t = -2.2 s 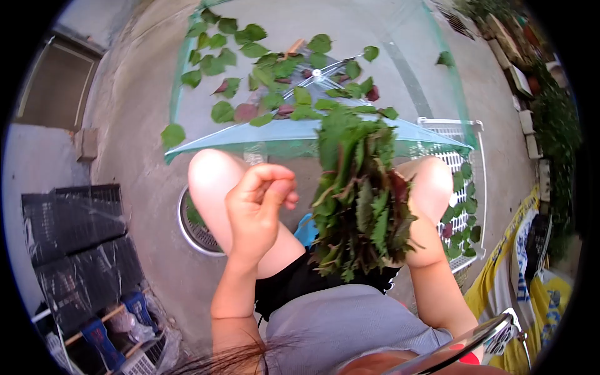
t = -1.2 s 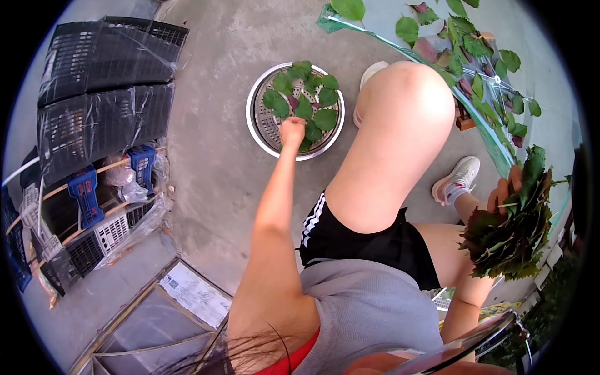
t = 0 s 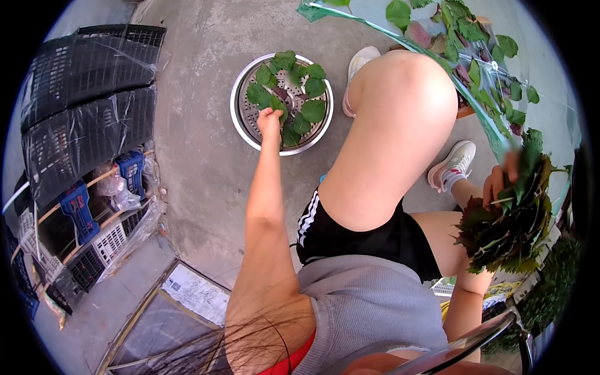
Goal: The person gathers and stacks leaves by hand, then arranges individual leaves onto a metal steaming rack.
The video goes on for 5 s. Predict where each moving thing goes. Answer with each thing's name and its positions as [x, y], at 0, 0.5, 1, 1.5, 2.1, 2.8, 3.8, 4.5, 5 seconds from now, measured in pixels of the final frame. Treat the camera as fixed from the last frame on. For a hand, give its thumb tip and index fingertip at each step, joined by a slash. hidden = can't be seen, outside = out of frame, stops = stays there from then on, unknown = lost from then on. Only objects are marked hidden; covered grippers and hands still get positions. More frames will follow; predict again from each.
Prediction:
large stack of green leaves: [511, 214] [510, 214] [509, 214] [509, 215] [508, 220] [506, 218] [506, 220] [507, 219] [510, 229]
small bunch of green leaves: [277, 107] [312, 111] [312, 110] [299, 116] [271, 118] [286, 133] [273, 140] [299, 132] [298, 130]
left hand: [281, 110]/[276, 108] [317, 116]/[313, 108] [316, 115]/[302, 102] [305, 117]/[305, 112] [263, 117]/[259, 117] [293, 137]/[280, 130] [275, 137]/[266, 137] [301, 125]/[283, 120] [297, 122]/[287, 121]
right hand: [522, 199]/[510, 182] [524, 198]/[512, 177] [522, 200]/[511, 177] [531, 195]/[516, 181] [530, 200]/[515, 186] [532, 192]/[517, 183] [528, 198]/[514, 183] [528, 194]/[510, 186] [532, 221]/[518, 199]

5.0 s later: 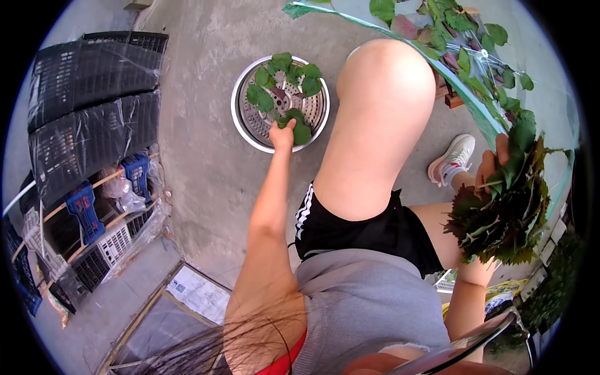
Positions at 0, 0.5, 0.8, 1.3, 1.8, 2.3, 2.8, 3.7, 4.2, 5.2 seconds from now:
large stack of green leaves: [503, 202] [490, 159] [501, 159] [526, 176] [526, 176] [521, 173] [537, 187] [485, 163] [489, 156] [487, 156]
small bunch of green leaves: [295, 128] [285, 91] [485, 230] [506, 175] [511, 178] [500, 215] [519, 181] hidden hidden hidden
left hand: [294, 120]/[285, 119] [279, 81]/[268, 63] [499, 226]/[491, 178] [509, 176]/[511, 162] [517, 179]/[514, 170] [515, 191]/[512, 170] [526, 168]/[531, 160] [249, 74]/[247, 71] [267, 102]/[257, 106] [314, 70]/[306, 70]
right hand: [526, 191]/[507, 170] [507, 180]/[494, 136] [497, 171]/[505, 135] [521, 189]/[526, 154] [526, 186]/[526, 154] [524, 179]/[525, 150] [537, 214]/[536, 159] [506, 181]/[497, 153] [511, 172]/[499, 144] [521, 166]/[508, 135]

